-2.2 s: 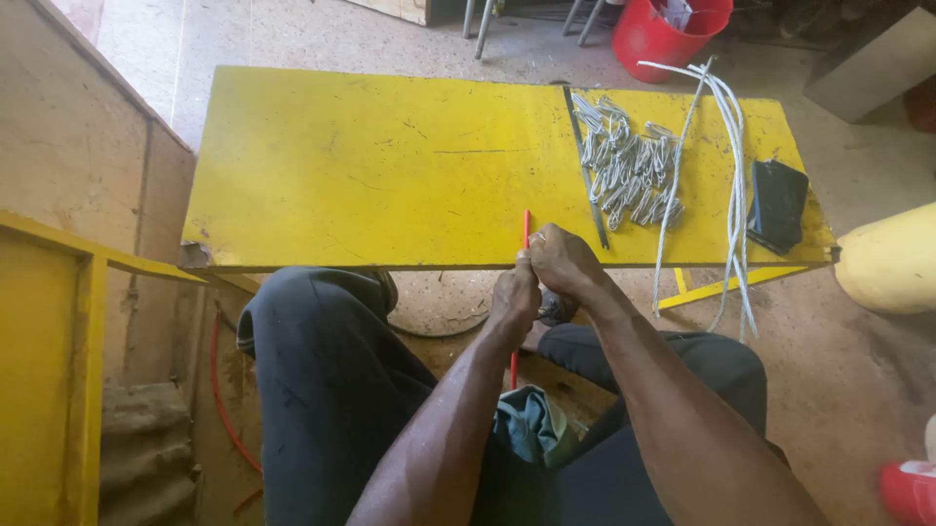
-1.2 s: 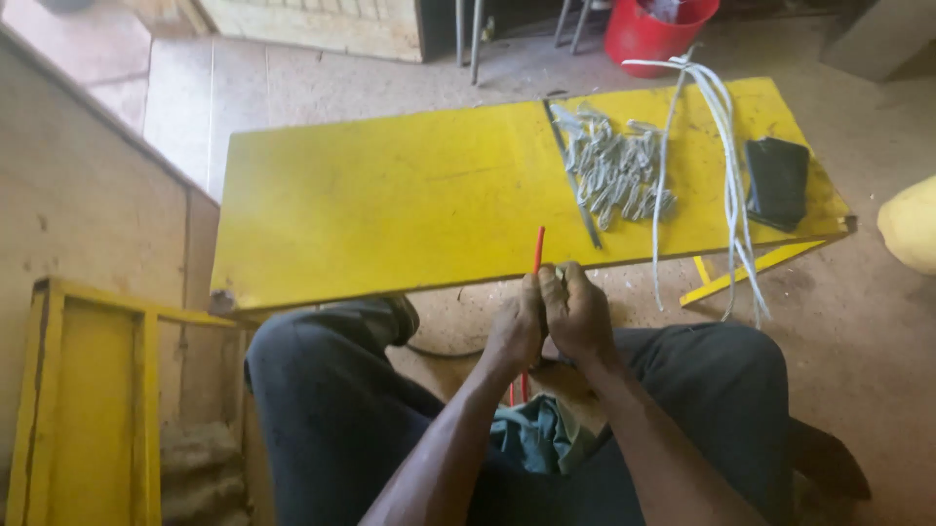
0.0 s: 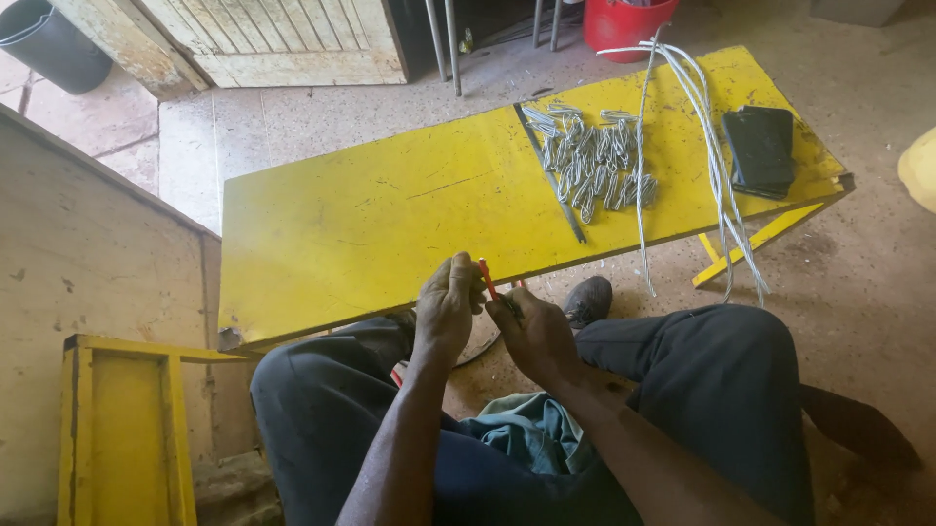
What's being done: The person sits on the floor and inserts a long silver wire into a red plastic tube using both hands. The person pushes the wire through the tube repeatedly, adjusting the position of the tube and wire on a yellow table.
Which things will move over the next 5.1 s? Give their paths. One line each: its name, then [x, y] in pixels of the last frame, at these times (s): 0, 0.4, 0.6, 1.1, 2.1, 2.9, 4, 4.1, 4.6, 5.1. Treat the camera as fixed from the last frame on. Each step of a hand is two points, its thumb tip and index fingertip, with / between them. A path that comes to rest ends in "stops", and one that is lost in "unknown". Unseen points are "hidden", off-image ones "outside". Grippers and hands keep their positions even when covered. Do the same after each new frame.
red plastic tube: [488, 283] [483, 331] [484, 278] [498, 276] [504, 280] [506, 281] [505, 284] [503, 284] [505, 288] [506, 301]
small metal blade: [506, 304] [521, 282] [506, 276] [512, 271] [519, 269] [518, 271] [517, 276] [516, 275] [517, 280] [515, 287]
left hand: [458, 257]/[483, 277] [476, 287]/[485, 283] [470, 277]/[486, 276] [484, 277]/[502, 282] [492, 278]/[506, 287] [496, 279]/[511, 287] [495, 281]/[510, 289] [494, 282]/[505, 292] [508, 295]/[510, 305] [511, 312]/[520, 308]
right hand: [482, 302]/[495, 317] [516, 301]/[511, 296] [513, 284]/[507, 299] [519, 275]/[516, 290] [530, 274]/[524, 279] [526, 274]/[521, 278] [524, 278]/[521, 282] [524, 281]/[521, 287] [517, 286]/[521, 296] [520, 290]/[524, 311]

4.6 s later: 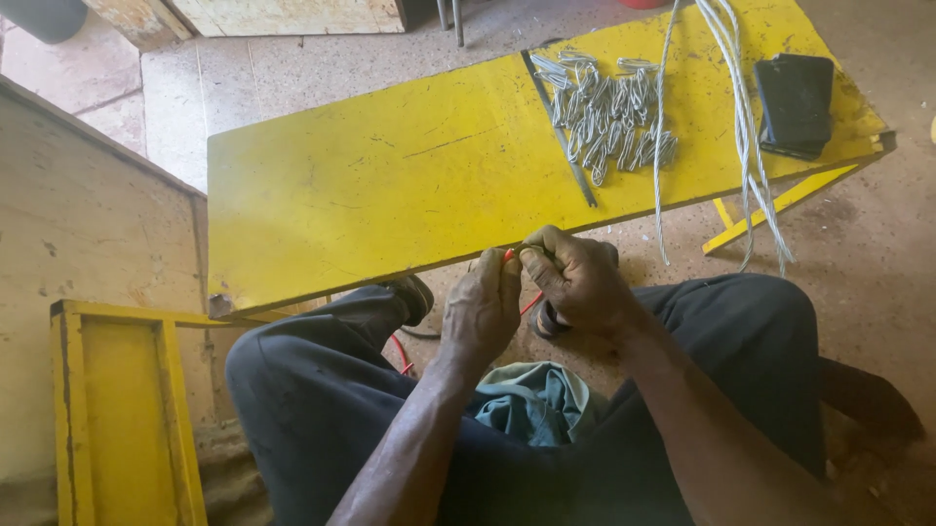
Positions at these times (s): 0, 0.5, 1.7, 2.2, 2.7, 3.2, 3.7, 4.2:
red plastic tube: [509, 256] [509, 269] [501, 264] [512, 226] stops
left hand: [512, 263]/[514, 273] [515, 281]/[524, 277] [493, 292]/[515, 293] [509, 255]/[532, 267] [502, 249]/[525, 268] stops
right hand: [522, 253]/[525, 264] [525, 258]/[529, 280] [522, 242]/[522, 256] [515, 201]/[527, 207] [510, 209]/[522, 217] [509, 215]/[517, 219] [527, 205]/[523, 214] [522, 208]/[526, 216]

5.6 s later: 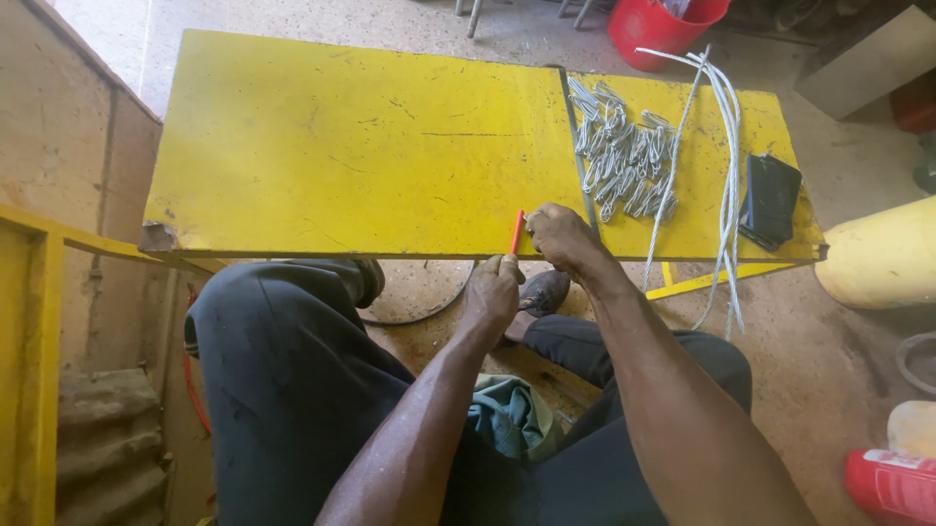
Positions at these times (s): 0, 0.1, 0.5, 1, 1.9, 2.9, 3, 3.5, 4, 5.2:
red plastic tube: [516, 235] [516, 235] [515, 235] [513, 238] [559, 281] [544, 265] [543, 266] [551, 270] [559, 279] [562, 282]
small metal blade: hidden hidden hidden hidden hidden [566, 264] [571, 264] [582, 270] [585, 276] [590, 278]
left hand: [508, 256]/[523, 282] [509, 257]/[525, 283] [509, 257]/[527, 281] [506, 261]/[522, 283] [542, 301]/[538, 290] [533, 269]/[530, 294] [533, 272]/[529, 296] [538, 275]/[534, 300] [546, 281]/[544, 305] [549, 285]/[549, 309]
right hand: [528, 222]/[526, 232] [527, 224]/[523, 233] [529, 229]/[524, 240] [530, 230]/[519, 248] [574, 282]/[564, 299] [570, 272]/[560, 294] [579, 270]/[569, 291] [595, 270]/[579, 282] [600, 281]/[580, 279] [604, 283]/[586, 280]

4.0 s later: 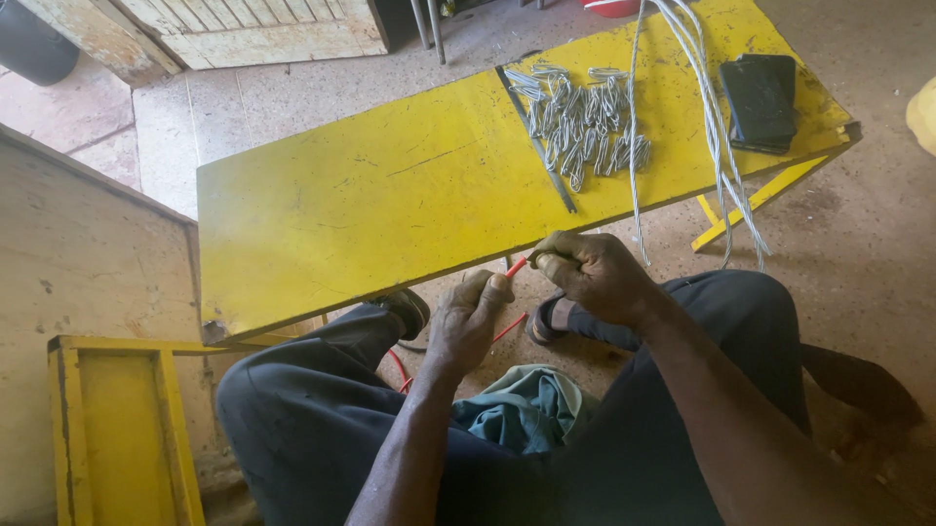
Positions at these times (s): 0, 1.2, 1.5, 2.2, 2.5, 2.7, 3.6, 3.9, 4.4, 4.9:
red plastic tube: [515, 269] [519, 271] [518, 271] [518, 277] [520, 283] [522, 284] [526, 292] [512, 276] [490, 368] [510, 333]
left hand: [499, 275]/[512, 297] [504, 278]/[518, 299] [503, 277]/[518, 296] [507, 280]/[529, 304] [509, 286]/[532, 311] [512, 284]/[531, 309] [522, 300]/[521, 316] [512, 284]/[510, 278] [485, 269]/[488, 292] [465, 265]/[474, 284]
right hand: [546, 259]/[531, 263] [549, 260]/[537, 262] [548, 263]/[536, 265] [549, 268]/[538, 286] [542, 268]/[540, 289] [547, 269]/[546, 291] [540, 281]/[562, 300] [527, 271]/[539, 291] [505, 296]/[497, 323] [433, 355]/[434, 345]

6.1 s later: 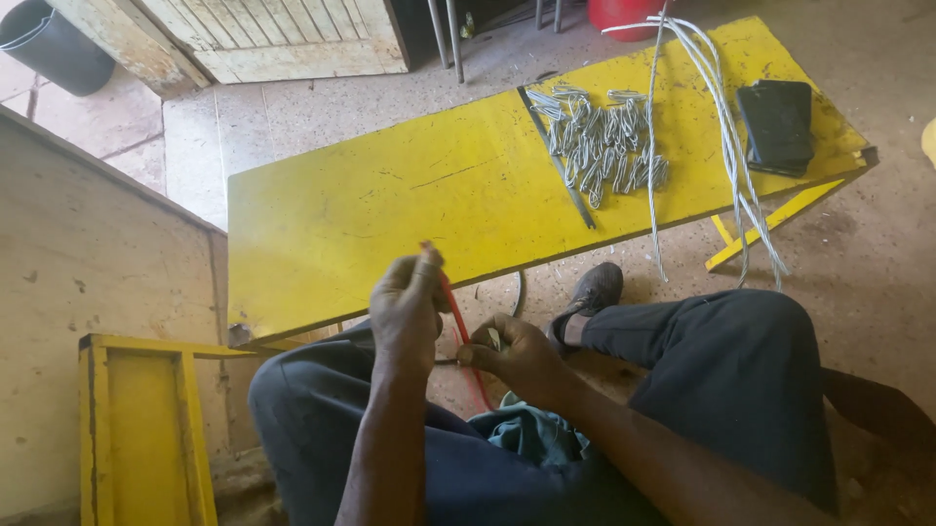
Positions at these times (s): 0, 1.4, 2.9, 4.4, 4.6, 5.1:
red plastic tube: [459, 321] [485, 293] [471, 287] [425, 264] [426, 265] [441, 246]
small metal blade: [493, 338] [534, 325] [571, 340] [565, 330] [540, 285] [442, 218]
left hand: [428, 254]/[443, 267] [421, 237]/[426, 231] [370, 238]/[377, 228] [451, 304]/[475, 301] [446, 304]/[476, 306] [456, 288]/[484, 294]
right hand: [456, 351]/[474, 351] [509, 338]/[524, 342] [553, 346]/[553, 359] [538, 328]/[558, 345] [532, 291]/[535, 298] [442, 217]/[449, 225]

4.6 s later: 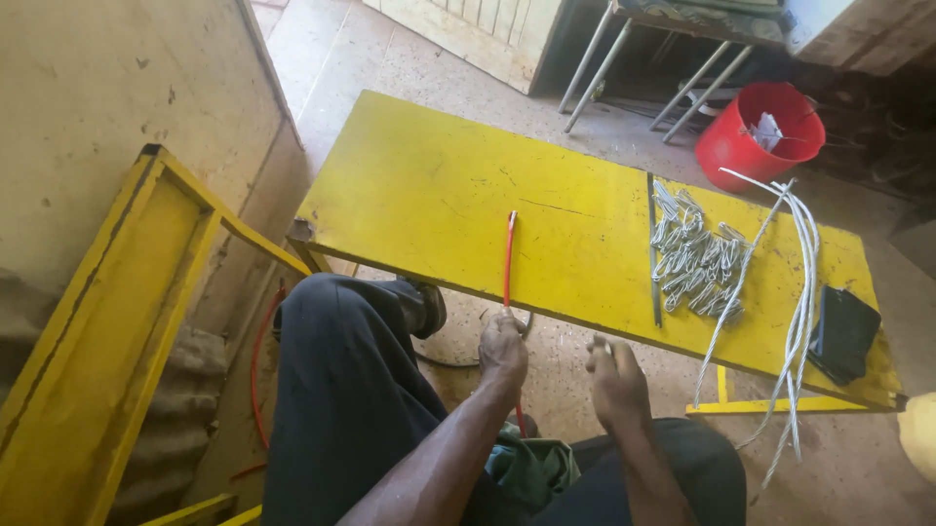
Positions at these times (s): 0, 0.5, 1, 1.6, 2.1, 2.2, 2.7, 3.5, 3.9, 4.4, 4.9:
red plastic tube: [507, 269] [528, 260] [546, 258] [567, 264] [567, 262] [565, 261] [564, 260] [564, 263] [558, 262] [550, 257] [550, 257]
small metal blade: [604, 346] [538, 238] [562, 236] [577, 235] [580, 239] [578, 236] [577, 236] [577, 249] [574, 253] [572, 257] [569, 263]
left hand: [507, 313]/[527, 330] [520, 303]/[538, 323] [539, 301]/[561, 318] [560, 306]/[588, 328] [565, 301]/[591, 331] [566, 302]/[591, 333] [562, 301]/[589, 333] [566, 304]/[593, 337] [564, 306]/[592, 336] [546, 295]/[578, 325] [554, 294]/[583, 330]
right hand: [599, 347]/[588, 353] [542, 237]/[537, 246] [562, 234]/[560, 245] [587, 240]/[576, 239] [588, 241]/[580, 244] [578, 233]/[580, 243] [576, 236]/[579, 247] [576, 245]/[582, 257] [571, 254]/[576, 266] [570, 253]/[577, 268] [562, 263]/[569, 273]

